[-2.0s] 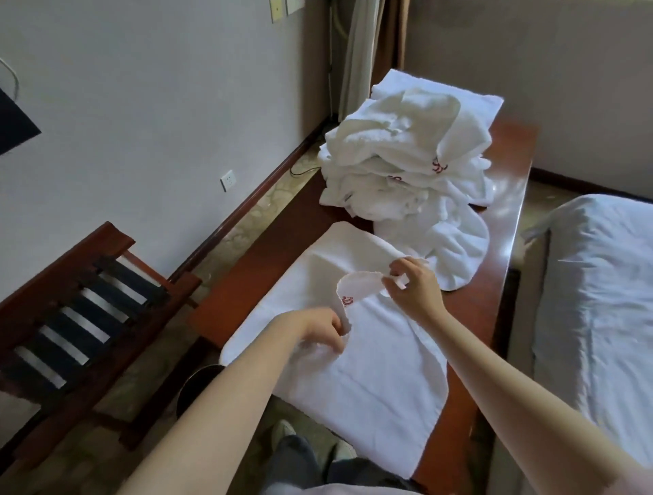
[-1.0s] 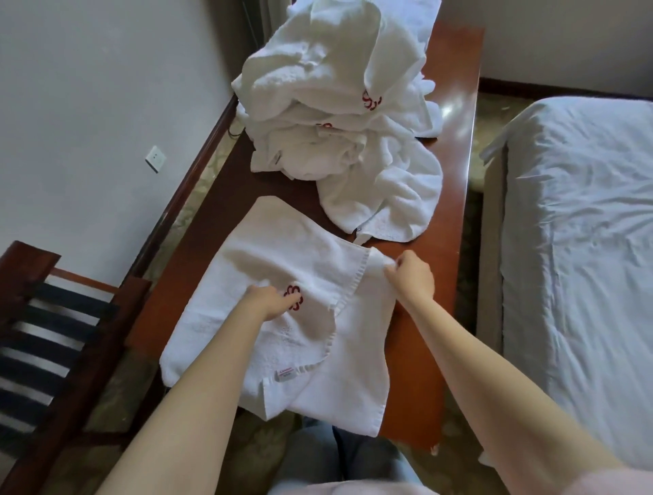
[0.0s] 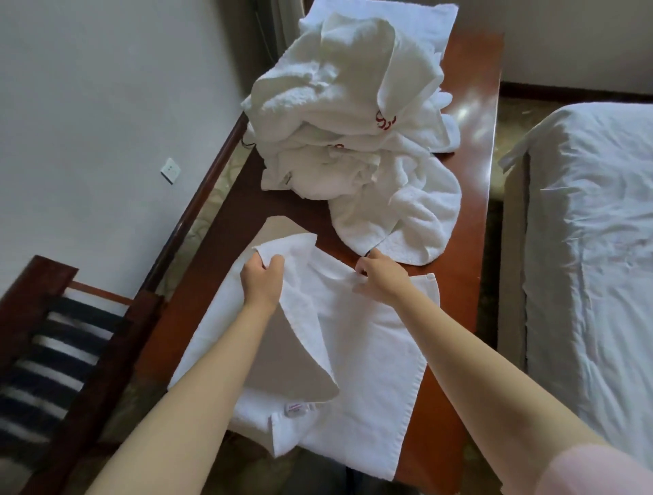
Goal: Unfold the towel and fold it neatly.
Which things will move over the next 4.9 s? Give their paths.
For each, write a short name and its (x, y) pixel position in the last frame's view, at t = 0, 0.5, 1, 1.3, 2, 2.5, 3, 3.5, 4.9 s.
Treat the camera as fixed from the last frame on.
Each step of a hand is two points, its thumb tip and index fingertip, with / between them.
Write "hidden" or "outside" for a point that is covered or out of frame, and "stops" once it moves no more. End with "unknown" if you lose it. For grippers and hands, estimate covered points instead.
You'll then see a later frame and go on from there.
white towel with red flower logo: (311, 347) (311, 345) (311, 342) (304, 329) (307, 334) (307, 338) (311, 336) (322, 361) (327, 345)
left hand: (276, 261)/(280, 266) (346, 275)/(343, 275) (279, 227)/(284, 215) (286, 221)/(290, 216) (297, 245)/(296, 235) (297, 350)/(289, 357) (304, 403)/(298, 401) (316, 434)/(307, 443) (368, 425)/(356, 389)
right hand: (356, 285)/(359, 273) (396, 252)/(397, 247) (339, 244)/(339, 239) (325, 245)/(329, 230) (363, 258)/(372, 243) (374, 293)/(367, 280) (352, 285)/(351, 285) (375, 242)/(369, 243) (392, 332)/(375, 317)

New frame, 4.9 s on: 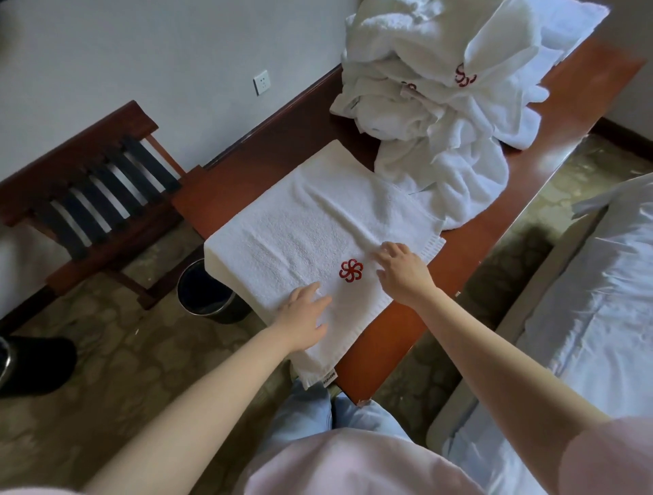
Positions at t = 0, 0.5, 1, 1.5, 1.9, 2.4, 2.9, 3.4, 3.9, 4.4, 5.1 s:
white towel with red flower logo: (321, 250) (313, 244) (309, 247) (296, 220) (296, 212) (292, 208) (291, 210) (293, 211) (296, 217) (300, 219) (289, 221)
left hand: (323, 321)/(327, 296) (305, 289)/(287, 281) (275, 245)/(258, 224) (274, 207)/(265, 179) (278, 197)/(276, 181) (340, 271)/(328, 255) (333, 270)/(337, 255) (332, 269)/(331, 263) (335, 284)/(335, 273) (220, 253)/(212, 257) (222, 272)/(227, 273)
right hand: (379, 267)/(372, 251) (370, 273)/(368, 269) (340, 230)/(335, 208) (319, 195)/(321, 175) (333, 184)/(338, 169) (400, 236)/(409, 238) (403, 259)/(403, 261) (399, 258)/(402, 257) (392, 251)/(399, 235) (300, 253)/(296, 237) (275, 263)/(281, 251)

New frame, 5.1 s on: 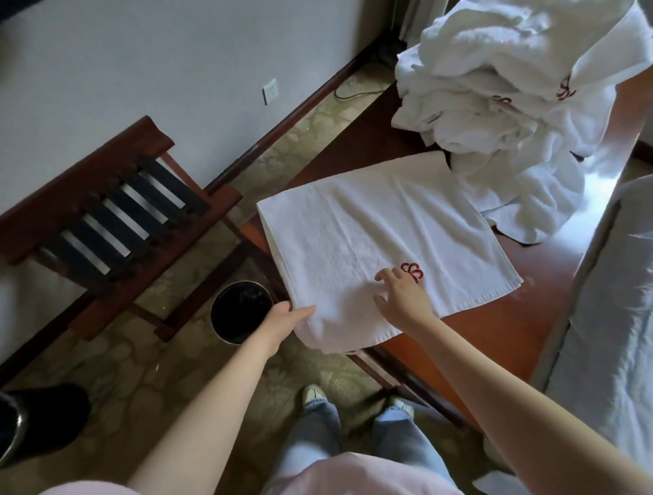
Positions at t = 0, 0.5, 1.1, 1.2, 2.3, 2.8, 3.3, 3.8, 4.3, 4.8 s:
white towel with red flower logo: (383, 245) (384, 248) (383, 250) (383, 251) (394, 255) (408, 238) (467, 224) (418, 259) (421, 245) (401, 258)
left hand: (314, 306)/(311, 305) (306, 299)/(312, 307) (302, 293)/(318, 302) (316, 304)/(310, 304) (347, 372)/(322, 338) (316, 263)/(300, 254) (301, 48)/(274, 85) (361, 125)/(361, 130) (362, 140)/(364, 141) (299, 223)/(309, 216)
right hand: (375, 292)/(376, 277) (324, 342)/(329, 322) (321, 342)/(312, 341) (336, 345)/(320, 340) (483, 270)/(480, 272) (517, 193)/(515, 190) outside (542, 220)/(553, 228) (530, 225)/(544, 230) (474, 334)/(474, 319)

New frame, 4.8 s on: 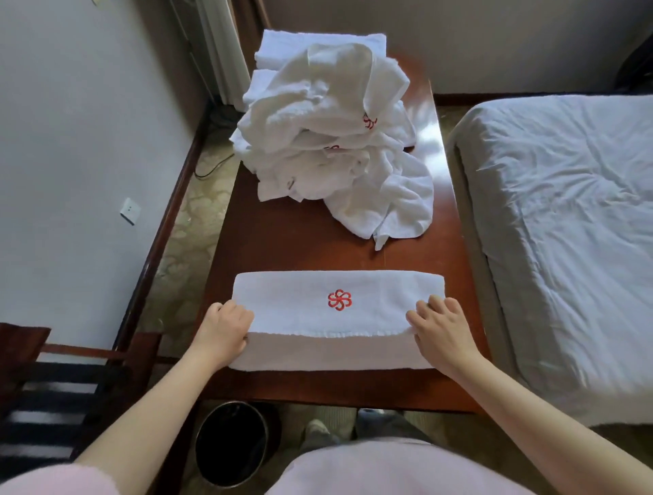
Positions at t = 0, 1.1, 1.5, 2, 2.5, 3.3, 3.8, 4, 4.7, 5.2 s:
white towel with red flower logo: (339, 318) (342, 323) (342, 324) (342, 323) (344, 323) (458, 222) (500, 123) (498, 80) (430, 2) outside
left hand: (232, 346)/(237, 334) (230, 368)/(240, 366) (279, 345)/(264, 339) (264, 326)/(229, 324) (262, 320)/(261, 296) (396, 233)/(378, 210) (474, 98)/(464, 84) (471, 53)/(461, 42) outside outside
right hand: (430, 342)/(422, 331) (444, 353)/(434, 344) (419, 330)/(417, 321) (414, 322)/(442, 313) (420, 303)/(418, 280) (511, 177)/(506, 155) (523, 82)/(520, 69) (518, 41)/(515, 28) outside outside

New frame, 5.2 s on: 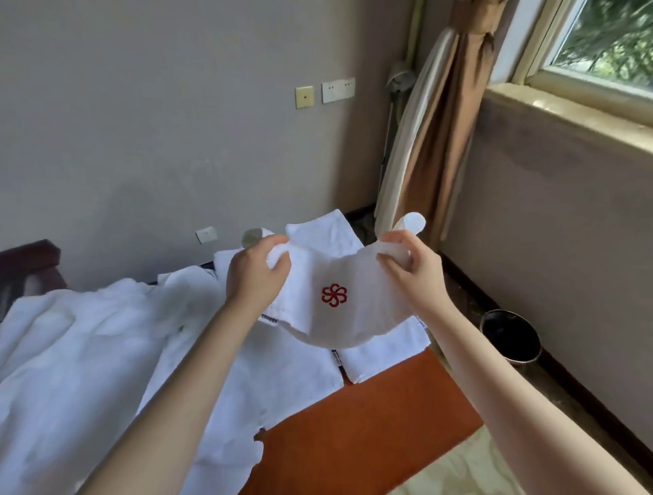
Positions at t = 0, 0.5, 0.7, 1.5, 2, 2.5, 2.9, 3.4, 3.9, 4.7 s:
white towel with red flower logo: (335, 296) (277, 277) (295, 266) (355, 269) (347, 278) (352, 288) (346, 277) (345, 293) (346, 293) (347, 281)
left hand: (281, 255)/(284, 239) (258, 200)/(269, 193) (270, 190)/(282, 183) (333, 186)/(345, 180) (335, 205)/(344, 199) (325, 208)/(337, 201) (312, 201)/(318, 180) (299, 231)/(296, 223) (302, 232)/(272, 224) (357, 323)/(348, 322)
right hand: (382, 255)/(377, 240) (305, 322)/(309, 309) (332, 302)/(335, 290) (391, 341)/(391, 333) (383, 331)/(386, 334) (351, 225)/(355, 209) (334, 215)/(335, 207) (338, 227)/(342, 225) (343, 234)/(352, 230) (386, 316)/(395, 294)

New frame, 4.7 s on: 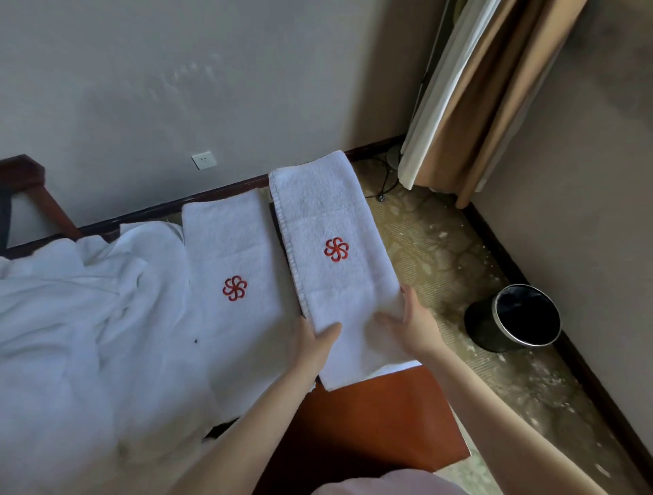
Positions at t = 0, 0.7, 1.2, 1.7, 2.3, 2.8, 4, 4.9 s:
white towel with red flower logo: (71, 342) (71, 342) (71, 342) (71, 342) (71, 342) (98, 331) outside outside
left hand: (341, 323)/(331, 318) (337, 339)/(304, 306) (336, 343)/(337, 315) (321, 307)/(320, 294) (128, 322)/(136, 303) outside unknown
right hand: (379, 316)/(396, 288) (392, 321)/(404, 292) (367, 334)/(371, 299) (365, 306)/(363, 286) (170, 321)/(172, 296) (7, 398)/(56, 352) unknown

